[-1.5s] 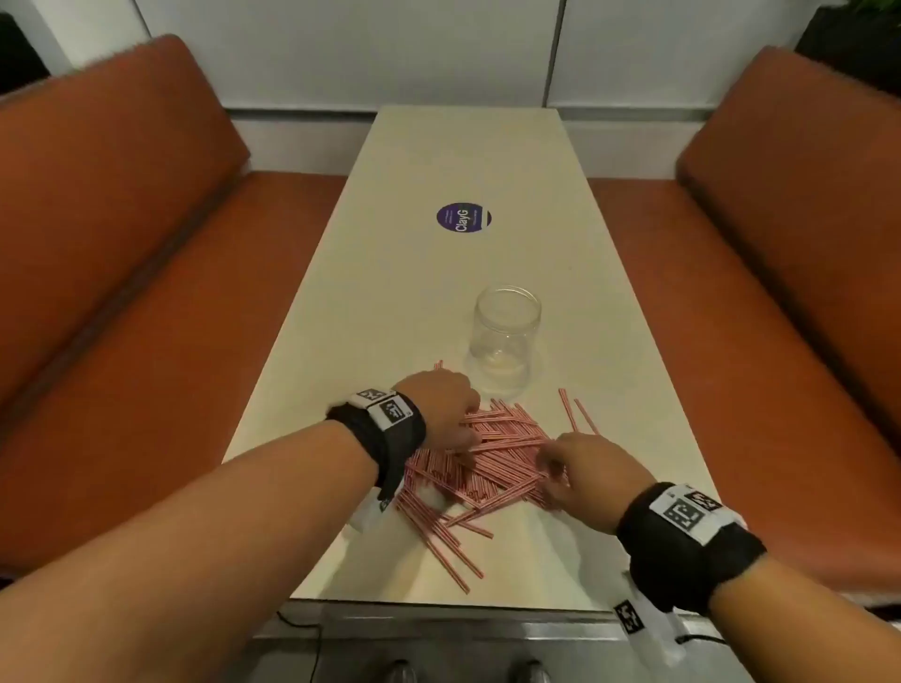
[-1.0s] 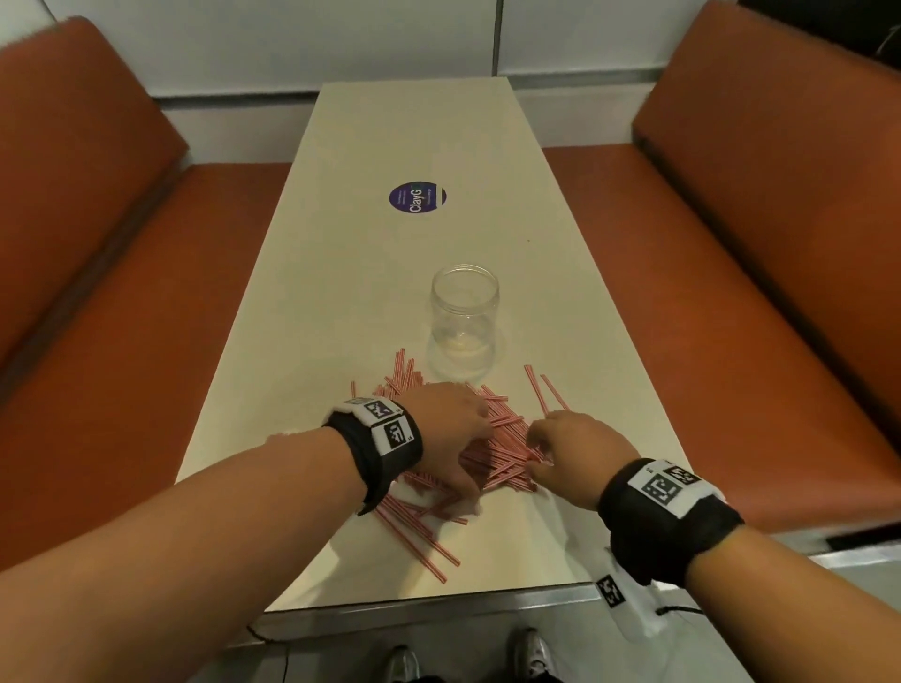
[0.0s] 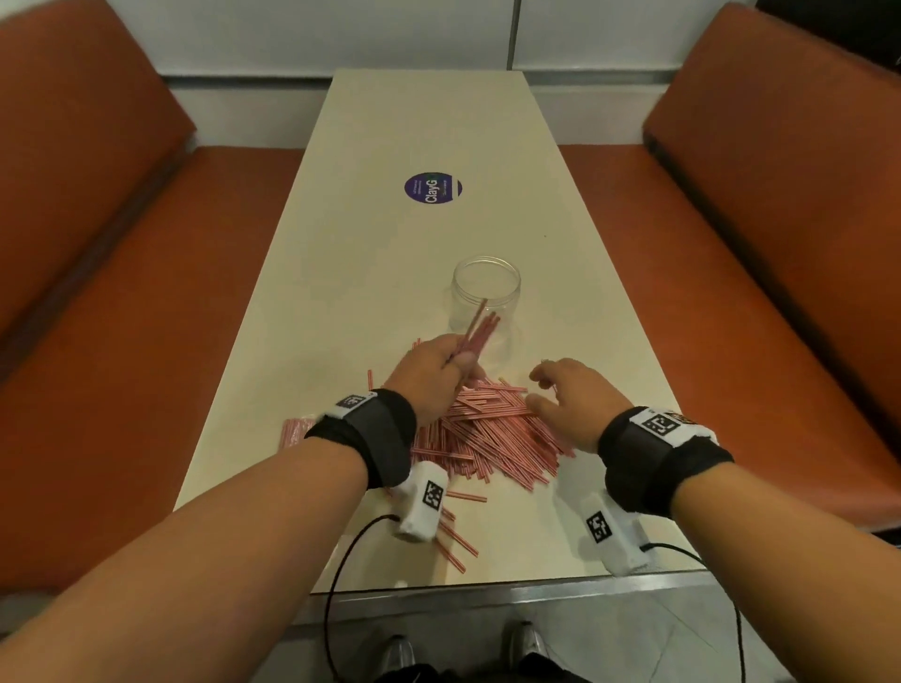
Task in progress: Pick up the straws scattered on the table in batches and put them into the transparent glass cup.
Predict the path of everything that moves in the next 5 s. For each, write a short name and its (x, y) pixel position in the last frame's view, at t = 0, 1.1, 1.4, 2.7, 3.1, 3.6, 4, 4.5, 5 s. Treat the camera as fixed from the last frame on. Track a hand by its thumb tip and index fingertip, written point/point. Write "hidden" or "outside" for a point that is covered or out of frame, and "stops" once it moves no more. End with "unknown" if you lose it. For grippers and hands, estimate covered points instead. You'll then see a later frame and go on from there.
bunch of red striped straws: (472, 345) (364, 331) (365, 332) (485, 288) (477, 292) stops
bunch of red striped straws: (493, 403) (446, 404) (448, 390) (561, 278) (554, 199) (503, 253) (491, 283) (489, 294) (489, 294)
bunch of red striped straws: (450, 532) (450, 532) (450, 532) (450, 532) (450, 532) (450, 532) (450, 532) (450, 532) (430, 514)
left hand: (470, 349)/(480, 361) (363, 330)/(376, 333) (366, 336)/(378, 339) (488, 227)/(489, 218) (502, 312)/(472, 262) (496, 310)/(468, 264) (473, 318)/(444, 265) (416, 413)/(422, 386) (428, 523)/(439, 482)
right hand: (524, 393)/(529, 377) (449, 415)/(459, 399) (455, 399)/(460, 397) (556, 277)/(547, 293) (549, 177)/(537, 197) (491, 225)/(484, 234) (486, 219)/(474, 224) (523, 367)/(524, 364) (558, 398)/(574, 395)

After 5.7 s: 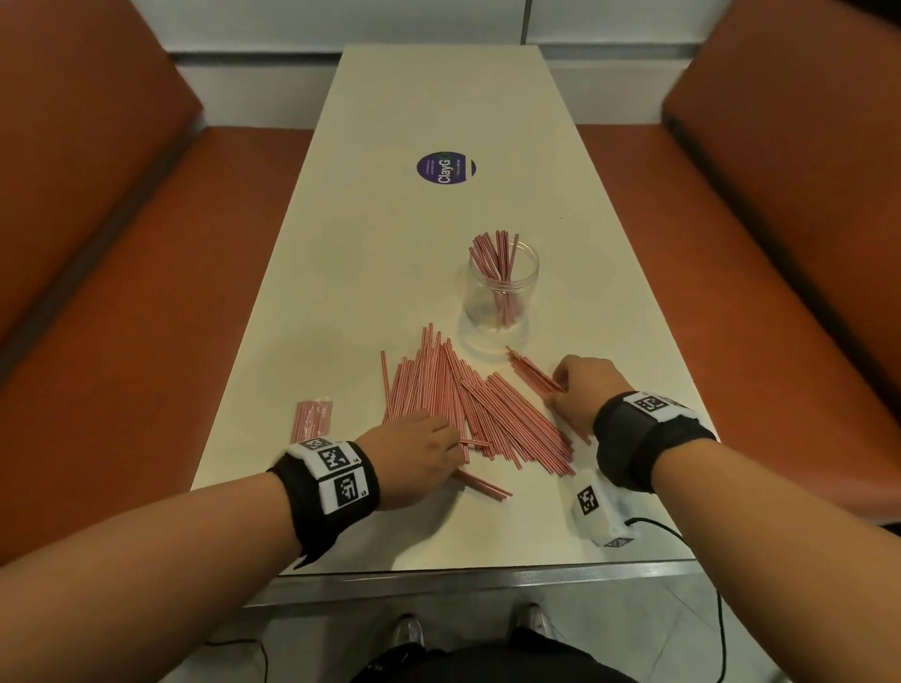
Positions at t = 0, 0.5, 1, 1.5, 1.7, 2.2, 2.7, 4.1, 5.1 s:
bunch of red striped straws: (458, 475) (469, 335) (505, 204) (498, 262) hidden hidden hidden hidden hidden
bunch of red striped straws: (552, 390) (562, 372) (597, 307) (581, 230) (535, 177) (507, 263) hidden hidden hidden
bunch of red striped straws: hidden hidden hidden hidden hidden hidden (426, 413) (402, 356) (502, 221)
bunch of red striped straws: hidden hidden (560, 376) (560, 376) (560, 376) (560, 376) (535, 390) (543, 382) (596, 276)
left hand: (460, 462)/(459, 454) (472, 341)/(478, 353) (504, 201)/(525, 191) (472, 223)/(448, 218) (452, 261)/(440, 254) (413, 350)/(414, 335) (453, 431)/(443, 431) (402, 357)/(400, 374) (512, 213)/(521, 206)
right hand: (546, 391)/(554, 384) (559, 388)/(561, 379) (586, 307)/(589, 327) (567, 212)/(555, 223) (519, 169)/(506, 172) (509, 201)/(509, 196) (526, 386)/(541, 364) (538, 380)/(542, 379) (581, 281)/(579, 296)

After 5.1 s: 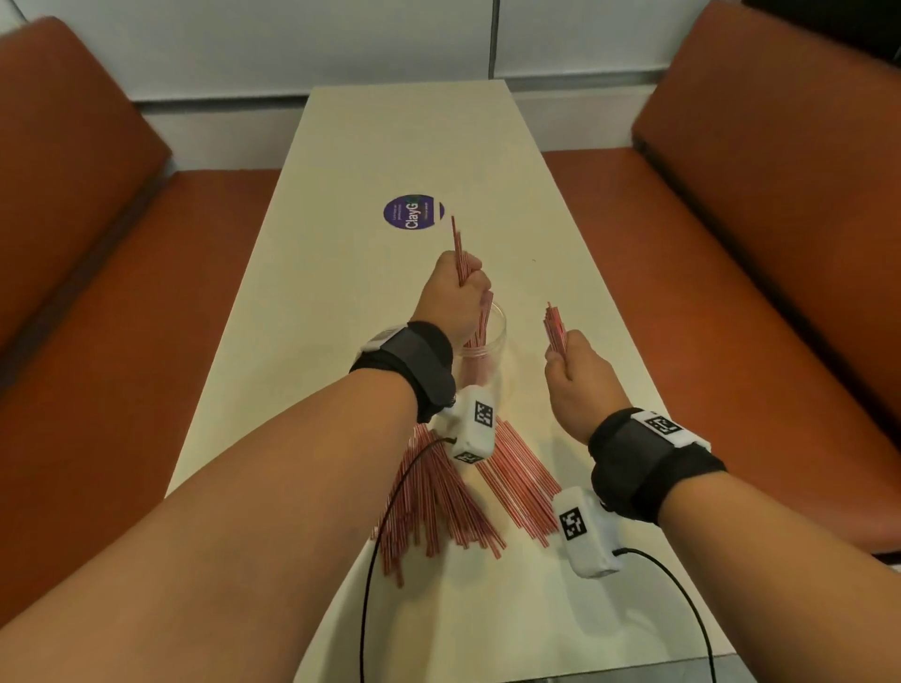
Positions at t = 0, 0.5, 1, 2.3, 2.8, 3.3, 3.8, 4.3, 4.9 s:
bunch of red striped straws: (463, 284) (468, 334) hidden hidden hidden hidden hidden hidden hidden
bunch of red striped straws: (562, 355) (555, 318) (447, 312) hidden hidden hidden hidden hidden hidden
bunch of red striped straws: hidden (395, 510) (395, 510) (381, 452) (359, 429) (395, 239) (473, 310) hidden hidden
bunch of red striped straws: (528, 476) (528, 476) (528, 476) (486, 470) (521, 447) (548, 359) (550, 336) (521, 241) (482, 326)
left hand: (473, 275)/(481, 269) (489, 351)/(429, 293) (487, 357)/(456, 300) (389, 464)/(375, 479) (362, 443)/(363, 454) (404, 230)/(419, 249) (475, 255)/(489, 248) (484, 352)/(438, 293) (463, 357)/(430, 305)
right hand: (550, 346)/(550, 359) (536, 292)/(528, 316) (447, 270)/(440, 276) (486, 465)/(503, 458) (516, 452)/(519, 446) (535, 337)/(534, 358) (536, 316)/(536, 336) (515, 206)/(501, 216) (482, 251)/(476, 248)

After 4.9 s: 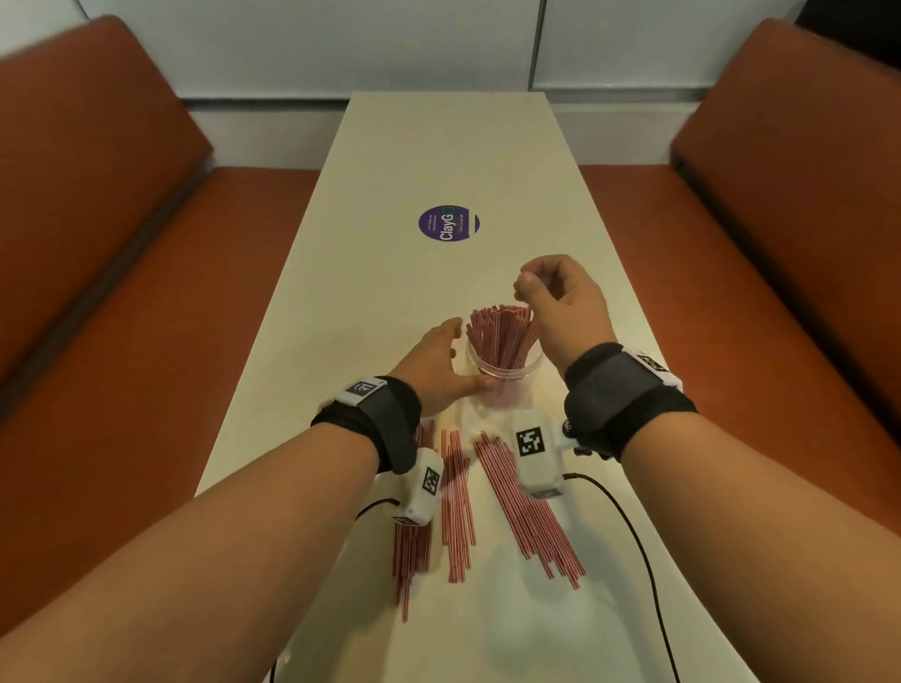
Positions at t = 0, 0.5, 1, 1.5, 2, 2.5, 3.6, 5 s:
bunch of red striped straws: (411, 535) (424, 511) (436, 491) (403, 446) (484, 251) (526, 338) hidden hidden
bunch of red striped straws: (535, 510) (518, 496) (525, 482) (549, 441) (585, 402) (593, 395) hidden hidden
bunch of red striped straws: hidden hidden hidden (439, 522) (439, 522) (439, 522) (439, 522) (447, 496)
bunch of red striped straws: hidden hidden hidden (534, 514) (534, 514) (534, 514) (534, 514) (530, 496)
left hand: (497, 380)/(466, 323) (475, 484)/(420, 503) (433, 467)/(423, 482) (410, 415)/(421, 419) (486, 242)/(504, 229) (514, 297)/(527, 277) (516, 385)/(504, 321) (440, 484)/(430, 483)
right hand: (527, 276)/(521, 273) (490, 492)/(533, 465) (515, 478)/(530, 477) (545, 464)/(541, 449) (576, 403)/(570, 406) (578, 393)/(572, 403) (473, 357)/(503, 285) (530, 496)/(539, 484)

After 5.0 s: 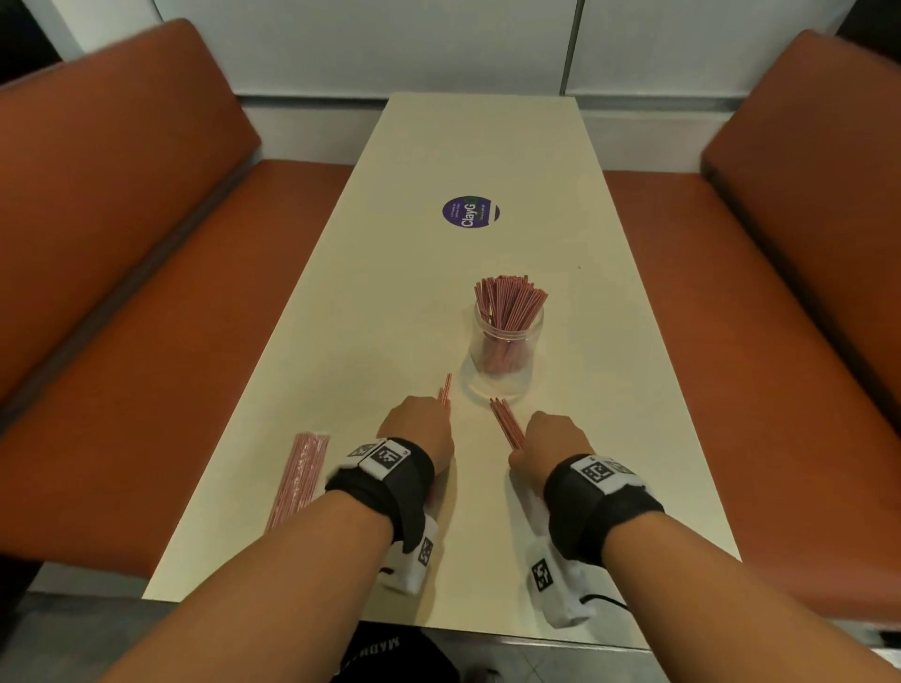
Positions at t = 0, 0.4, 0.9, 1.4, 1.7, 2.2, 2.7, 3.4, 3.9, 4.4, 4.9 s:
bunch of red striped straws: (441, 420) (430, 402) (436, 274) (511, 251) (522, 294) hidden hidden hidden hidden hidden hidden
bunch of red striped straws: (518, 439) (526, 425) (565, 345) (584, 334) (584, 331) (594, 361) (583, 354) (542, 413) (532, 411) (577, 355) (592, 329)
single red striped straw: hidden hidden hidden hidden (486, 452) (486, 452) (493, 548) (426, 416) hidden hidden hidden
bunch of red striped straws: hidden hidden (441, 427) (441, 427) (441, 427) (441, 427) (441, 427) (439, 426) (437, 407) (499, 240) hidden
left hand: (440, 430)/(432, 431) (425, 418)/(419, 428) (449, 273)/(456, 282) (519, 262)/(530, 257) (513, 264)/(527, 259) (493, 438)/(493, 429) (462, 530)/(447, 532) (449, 423)/(420, 422) (433, 407)/(428, 425) (499, 245)/(502, 254) (499, 308)/(463, 280)
right hand: (522, 449)/(531, 442) (531, 435)/(535, 436) (561, 351)/(559, 365) (577, 337)/(573, 352) (576, 334)/(570, 350) (585, 362)/(579, 374) (576, 357)/(570, 367) (509, 428)/(542, 421) (515, 427)/(533, 431) (560, 352)/(567, 378) (574, 308)/(567, 326)

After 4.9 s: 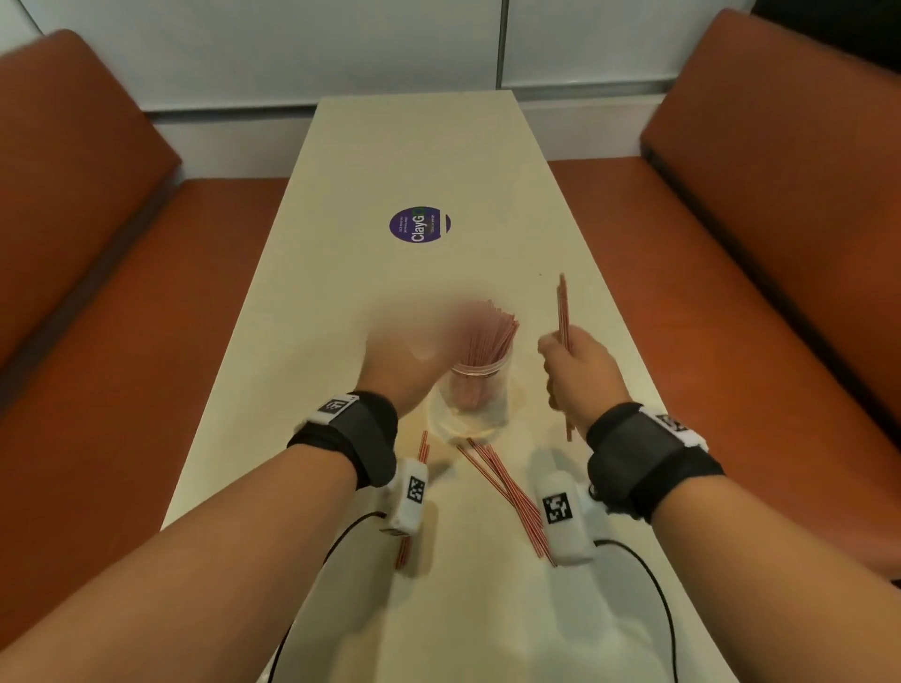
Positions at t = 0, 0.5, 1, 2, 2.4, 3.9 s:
bunch of red striped straws: (566, 355) (484, 336) hidden hidden hidden hidden
thin bunch of red striped straws: (412, 501) (412, 501) (412, 501) (412, 501) (433, 487) (462, 291)
thin bunch of red striped straws: (514, 497) (514, 497) (514, 497) (514, 497) (509, 488) (561, 360)
left hand: (464, 342)/(420, 312) (493, 377)/(472, 326) (491, 375)/(466, 315) (414, 448)/(382, 461) (421, 494)/(418, 499) (470, 286)/(484, 279)
right hand: (545, 335)/(539, 354) (482, 268)/(482, 252) (454, 302)/(449, 289) (505, 436)/(531, 420) (520, 490)/(522, 489) (551, 352)/(542, 374)

